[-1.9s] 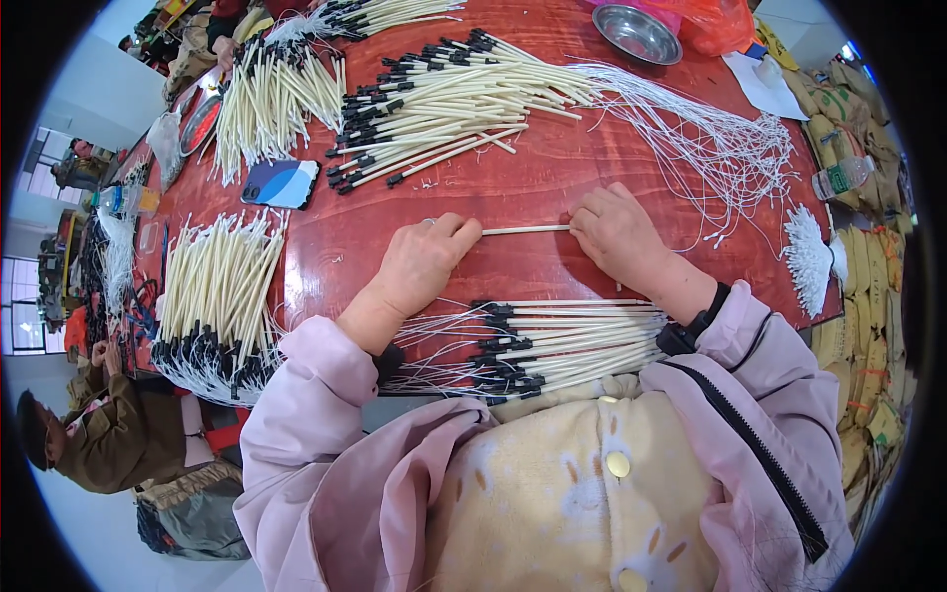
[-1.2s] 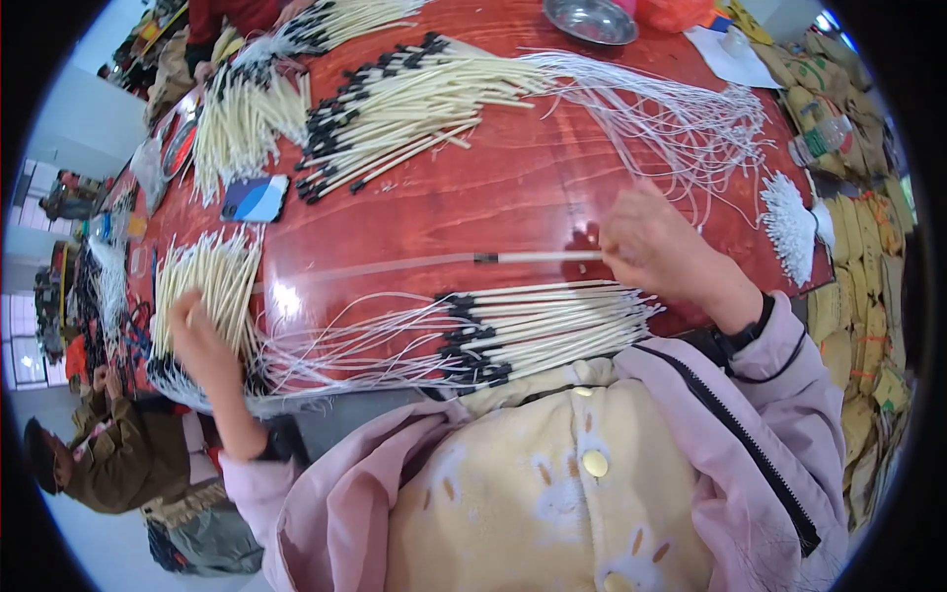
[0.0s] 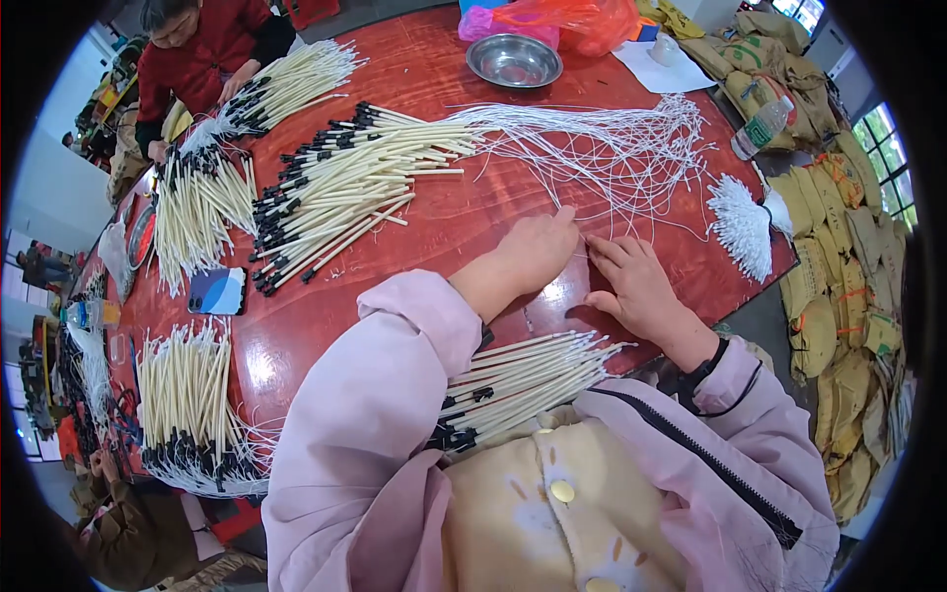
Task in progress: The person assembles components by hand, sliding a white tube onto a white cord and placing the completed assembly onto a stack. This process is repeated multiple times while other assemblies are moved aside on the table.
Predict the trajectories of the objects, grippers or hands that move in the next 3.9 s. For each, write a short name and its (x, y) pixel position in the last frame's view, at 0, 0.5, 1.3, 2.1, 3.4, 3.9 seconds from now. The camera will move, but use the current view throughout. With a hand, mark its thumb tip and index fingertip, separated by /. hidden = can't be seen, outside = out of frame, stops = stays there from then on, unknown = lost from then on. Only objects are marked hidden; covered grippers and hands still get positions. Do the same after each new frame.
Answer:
thin white cord: (583, 222) (582, 247) (567, 242) (522, 233) (525, 275) (521, 277)
left hand: (564, 249)/(563, 242) (535, 261)/(536, 237) (447, 289)/(439, 291) (374, 310)/(381, 321) (383, 331)/(365, 328) (334, 235)/(332, 225)
right hand: (587, 301)/(597, 250) (593, 277)/(600, 228) (587, 291)/(596, 227) (560, 301)/(558, 233) (570, 321)/(567, 242) (569, 316)/(567, 241)

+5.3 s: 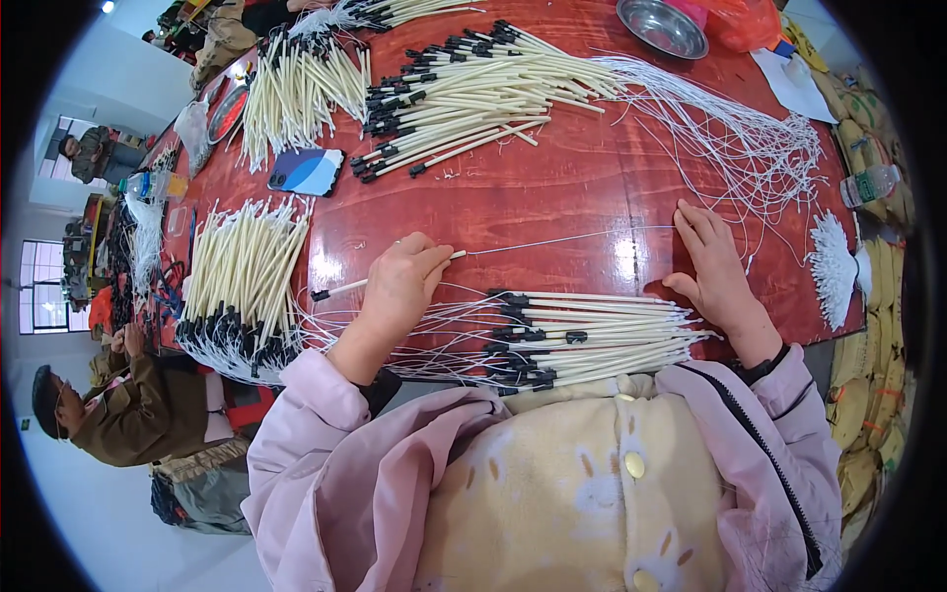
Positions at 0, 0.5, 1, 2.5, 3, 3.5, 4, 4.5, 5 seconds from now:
thin white cord: (621, 228) (611, 254) hidden (649, 226) (644, 226) (477, 187) (394, 289) hidden hidden
white tube with black tip: (389, 277) (411, 265) (415, 254) (506, 222) (553, 222) (549, 231) (598, 303) hidden hidden
thin white cord: hidden hidden hidden hidden hidden hidden hidden (693, 192) (697, 218)
left hand: (444, 265)/(450, 252) (466, 257)/(474, 244) (466, 270)/(474, 254) (565, 220)/(564, 206) (505, 189)/(482, 178) (477, 191)/(461, 191) (248, 312)/(239, 296) (559, 228)/(557, 193) (681, 229)/(684, 218)

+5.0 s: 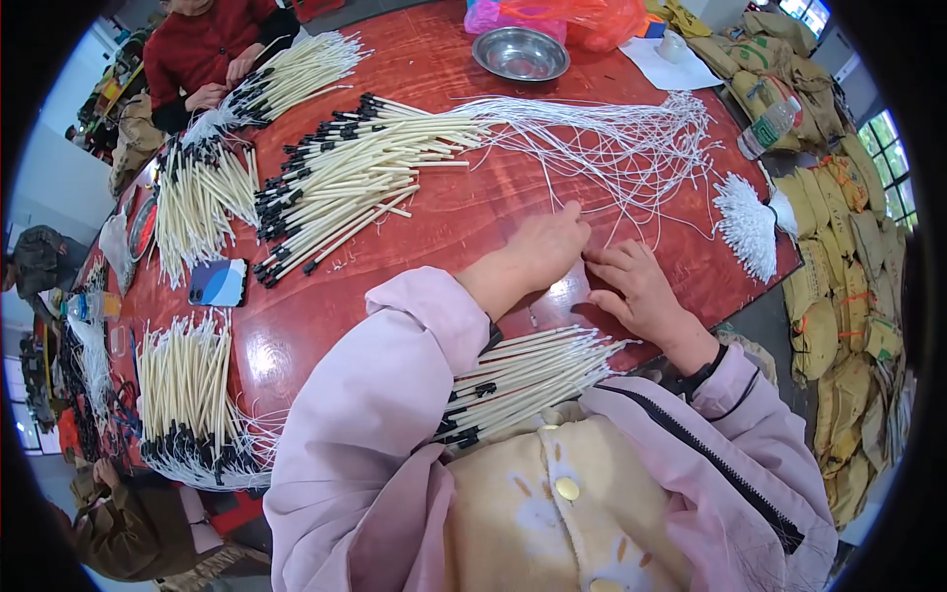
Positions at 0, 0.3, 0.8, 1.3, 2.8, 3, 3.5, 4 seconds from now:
thin white cord: (589, 237) (575, 222) (516, 273) (520, 278) (516, 283) stops
white tube with black tip: (361, 223) (361, 223) (361, 223) (361, 231) hidden (317, 379) (312, 375) (320, 380)
left hand: (576, 251)/(578, 239) (532, 255)/(523, 247) (378, 331)/(367, 340) (391, 215)/(383, 205) unknown
right hand: (595, 301)/(595, 264) (589, 301)/(587, 268) (560, 292)/(557, 257) stops

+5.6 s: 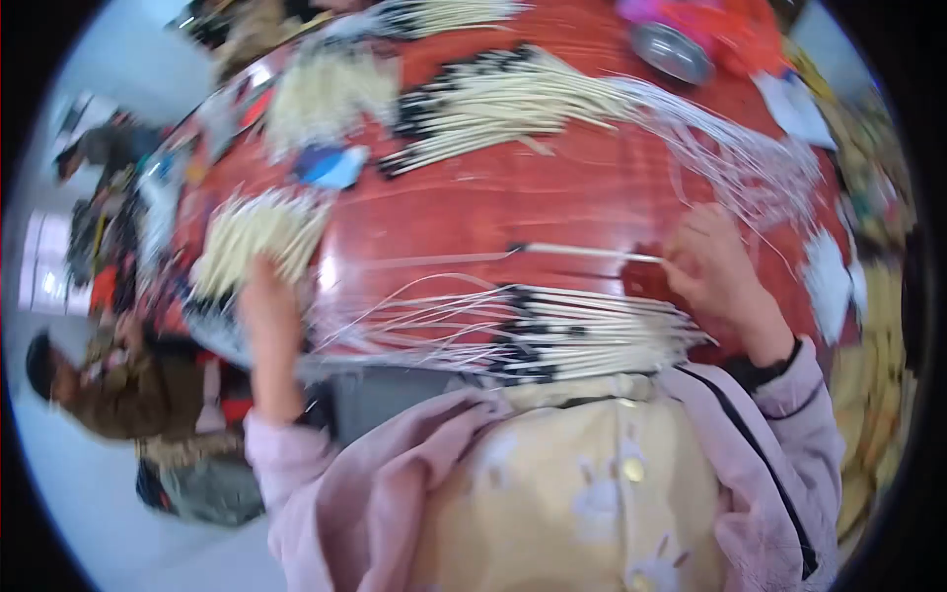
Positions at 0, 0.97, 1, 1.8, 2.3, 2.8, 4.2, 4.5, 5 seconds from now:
thin white cord: hidden (680, 239) (682, 240) (629, 245) (626, 249) (632, 249) (631, 241) (626, 239) (640, 242)
white tube with black tip: hidden hidden hidden hidden hidden (555, 115) (420, 276) (524, 237) (556, 217)
left hand: (280, 278)/(275, 266) (670, 229)/(675, 218) (669, 231)/(674, 221) (490, 254)/(478, 256) (531, 90)/(528, 85) (560, 109)/(562, 101) (452, 266)/(454, 260) (558, 241)/(560, 236) (500, 224)/(483, 196)
right hand: (670, 265)/(680, 257) (671, 306)/(694, 250) (672, 310)/(695, 252) (649, 299)/(667, 228) (657, 295)/(667, 229) (662, 288)/(667, 231) (650, 288)/(670, 226) (631, 302)/(650, 227) (628, 248)/(628, 209)

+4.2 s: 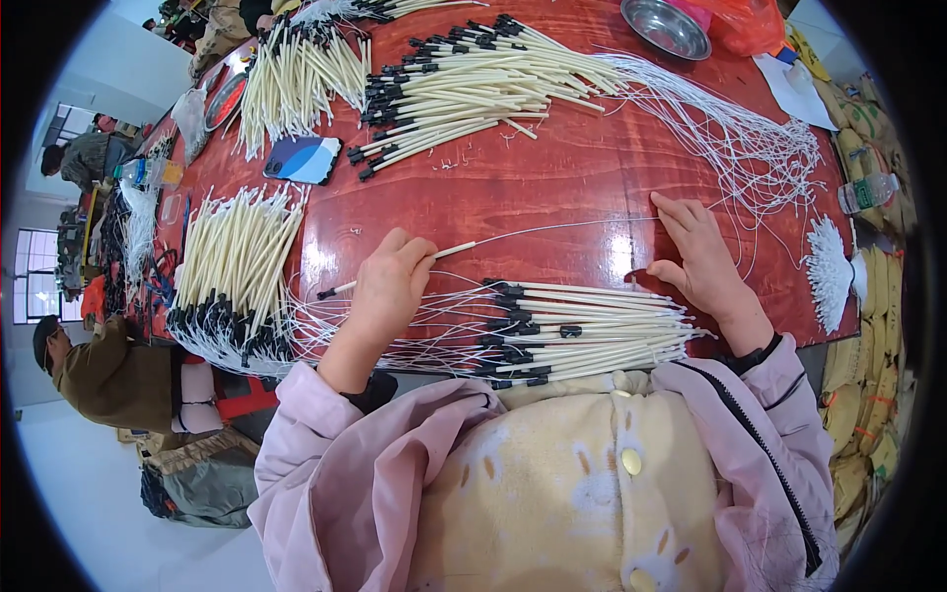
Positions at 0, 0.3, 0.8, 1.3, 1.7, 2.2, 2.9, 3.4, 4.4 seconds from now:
thin white cord: (621, 221) (617, 218) (631, 221) (423, 232) (389, 278) hidden hidden hidden hidden
white tube with black tip: (397, 269) (506, 221) (540, 200) (574, 246) (593, 293) hidden hidden hidden hidden
thin white cord: hidden hidden hidden hidden (707, 203) (678, 173) (631, 204) (622, 204) (613, 207)
left hand: (430, 258)/(431, 251) (543, 224)/(544, 219) (479, 210)/(458, 180) (315, 225)/(309, 225) (271, 327)/(260, 309) (648, 153)/(646, 139) (478, 229)/(474, 221) (460, 231)/(446, 239) (450, 165)/(453, 157)
right hand: (644, 274)/(664, 205) (623, 288)/(642, 208) (619, 230)/(618, 189) (653, 254)/(660, 250) (693, 309)/(697, 278) (671, 215)/(685, 174) (650, 246)/(661, 201) stops

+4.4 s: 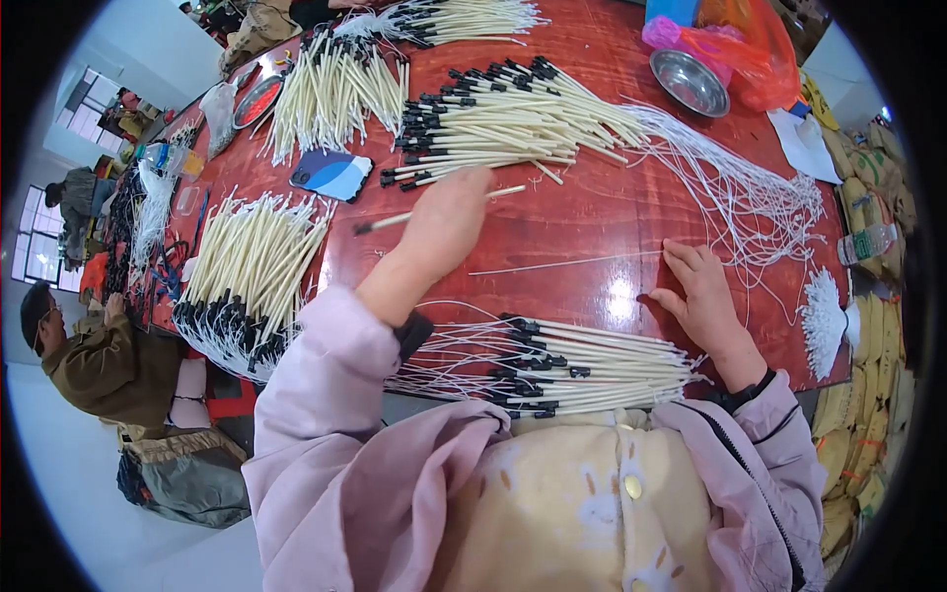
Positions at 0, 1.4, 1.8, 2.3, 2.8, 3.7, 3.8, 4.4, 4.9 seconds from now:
thin white cord: (629, 256) (628, 259) (629, 258) (616, 263) (639, 268) (449, 302) (449, 302) hidden hidden
white tube with black tip: (440, 209) (395, 296) (397, 291) (504, 263) (596, 331) (596, 331) (596, 331) hidden hidden
thin white cord: hidden hidden hidden hidden hidden hidden hidden (719, 206) (682, 238)
left hand: (478, 200)/(482, 193) (427, 280)/(426, 276) (433, 281)/(432, 277) (545, 266)/(557, 254) (482, 233)/(462, 200) (298, 313)/(278, 279) (400, 285)/(390, 240) (577, 367)/(594, 333) (616, 284)/(625, 257)
right hand: (659, 296)/(669, 254) (653, 300)/(666, 253) (651, 298)/(666, 252) (637, 311)/(646, 259) (630, 283)/(632, 238) (702, 332)/(705, 301) (709, 310)/(711, 275) (724, 236)/(731, 207) (672, 303)/(691, 251)

